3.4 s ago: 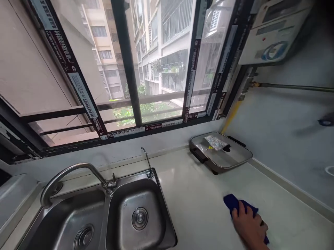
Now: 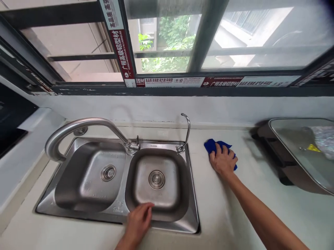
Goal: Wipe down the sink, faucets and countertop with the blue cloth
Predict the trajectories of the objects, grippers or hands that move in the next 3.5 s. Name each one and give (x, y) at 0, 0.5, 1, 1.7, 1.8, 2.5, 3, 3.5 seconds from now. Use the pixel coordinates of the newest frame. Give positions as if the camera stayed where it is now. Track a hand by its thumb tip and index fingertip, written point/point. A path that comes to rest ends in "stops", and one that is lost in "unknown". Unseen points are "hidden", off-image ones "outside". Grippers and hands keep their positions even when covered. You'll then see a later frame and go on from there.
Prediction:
blue cloth: (217, 149) (219, 192) (220, 190) stops
round metal drain stopper: (157, 179) (159, 178) (159, 177) (160, 176) (159, 175) (153, 168) (159, 177) (159, 177)
left hand: (148, 210)/(152, 206) (159, 178)/(157, 175) (161, 177)/(158, 174) (160, 174)/(157, 172) (159, 172)/(156, 171) (154, 167)/(151, 171) (159, 180)/(158, 177) (159, 178)/(158, 175)
right hand: (213, 152)/(217, 144) (219, 200)/(221, 188) stops

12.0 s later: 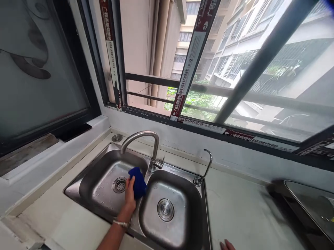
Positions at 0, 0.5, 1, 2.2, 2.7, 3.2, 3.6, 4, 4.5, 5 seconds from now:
blue cloth: (138, 182) (148, 156) (152, 172) (150, 171) (150, 182) (150, 195) (150, 209) (222, 236) (216, 189) (213, 180)
left hand: (132, 178)/(133, 176) (147, 161)/(147, 156) (148, 179)/(151, 173) (147, 167)/(145, 163) unknown

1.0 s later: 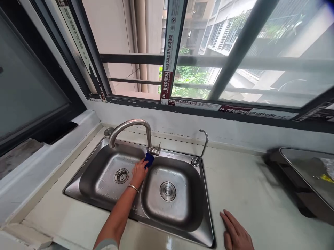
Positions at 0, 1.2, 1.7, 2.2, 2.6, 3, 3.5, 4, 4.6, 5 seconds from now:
blue cloth: (149, 160) (147, 160) (148, 170) (149, 182) (150, 194) (219, 207) (212, 166) (209, 158) (218, 224) (183, 151)
left hand: (146, 168)/(148, 161) (143, 156)/(141, 153) unknown

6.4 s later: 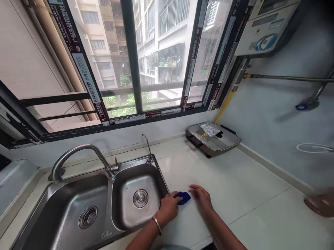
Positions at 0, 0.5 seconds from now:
blue cloth: (181, 199) (190, 198)
left hand: (176, 208)/(184, 199) (191, 193)/(186, 181)

